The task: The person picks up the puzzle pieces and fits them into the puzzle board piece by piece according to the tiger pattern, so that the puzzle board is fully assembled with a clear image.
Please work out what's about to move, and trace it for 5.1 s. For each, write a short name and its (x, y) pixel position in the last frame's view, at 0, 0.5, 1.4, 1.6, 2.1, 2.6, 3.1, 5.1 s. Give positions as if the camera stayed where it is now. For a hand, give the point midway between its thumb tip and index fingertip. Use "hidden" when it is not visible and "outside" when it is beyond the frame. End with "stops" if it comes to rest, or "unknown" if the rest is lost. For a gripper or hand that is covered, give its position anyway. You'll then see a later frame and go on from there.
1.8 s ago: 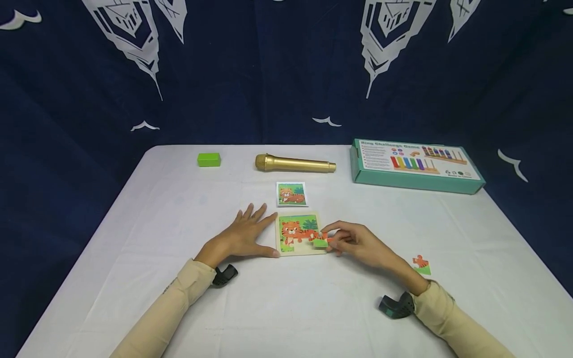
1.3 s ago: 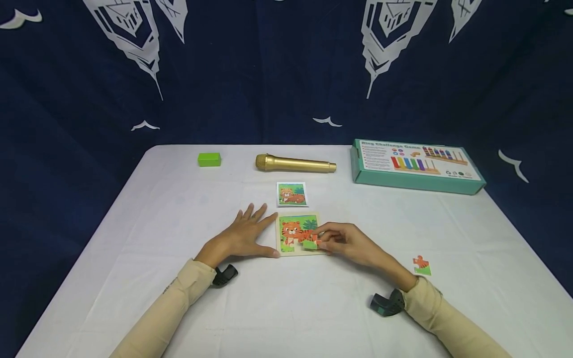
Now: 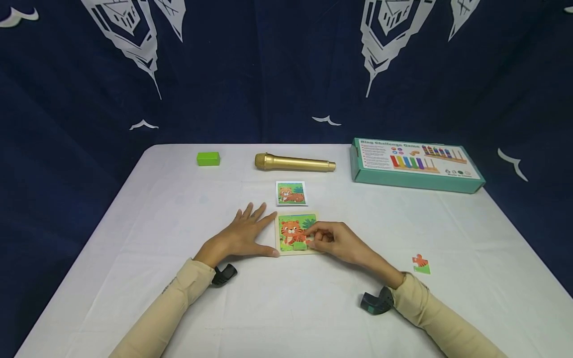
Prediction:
right hand: (313, 241) (312, 242) (313, 243) (313, 243) (313, 244) (314, 245) (322, 243) (414, 260)

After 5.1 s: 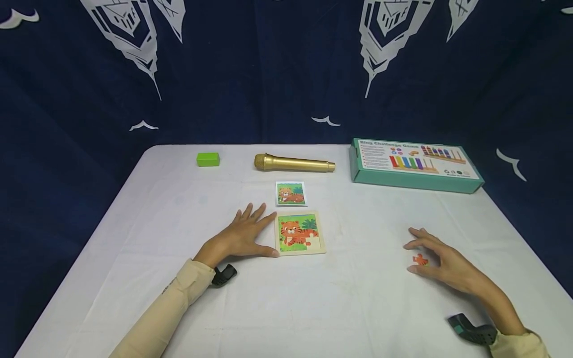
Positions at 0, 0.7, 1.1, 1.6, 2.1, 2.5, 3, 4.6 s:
orange and green corner puzzle piece: (420, 261) (417, 258) (417, 258) (413, 253) (407, 252) (403, 253) (396, 246) (345, 234)
right hand: (413, 260) (422, 259) (422, 258) (418, 254) (412, 251) (410, 247) (406, 242) (356, 232)

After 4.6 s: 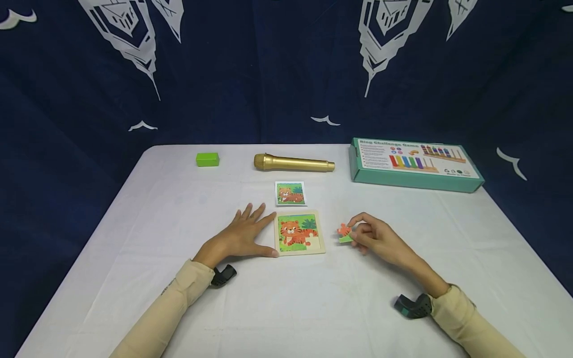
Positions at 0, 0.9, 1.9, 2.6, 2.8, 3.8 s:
orange and green corner puzzle piece: (345, 234) (318, 238) (313, 242) stops
right hand: (355, 232) (330, 238) (324, 247) stops

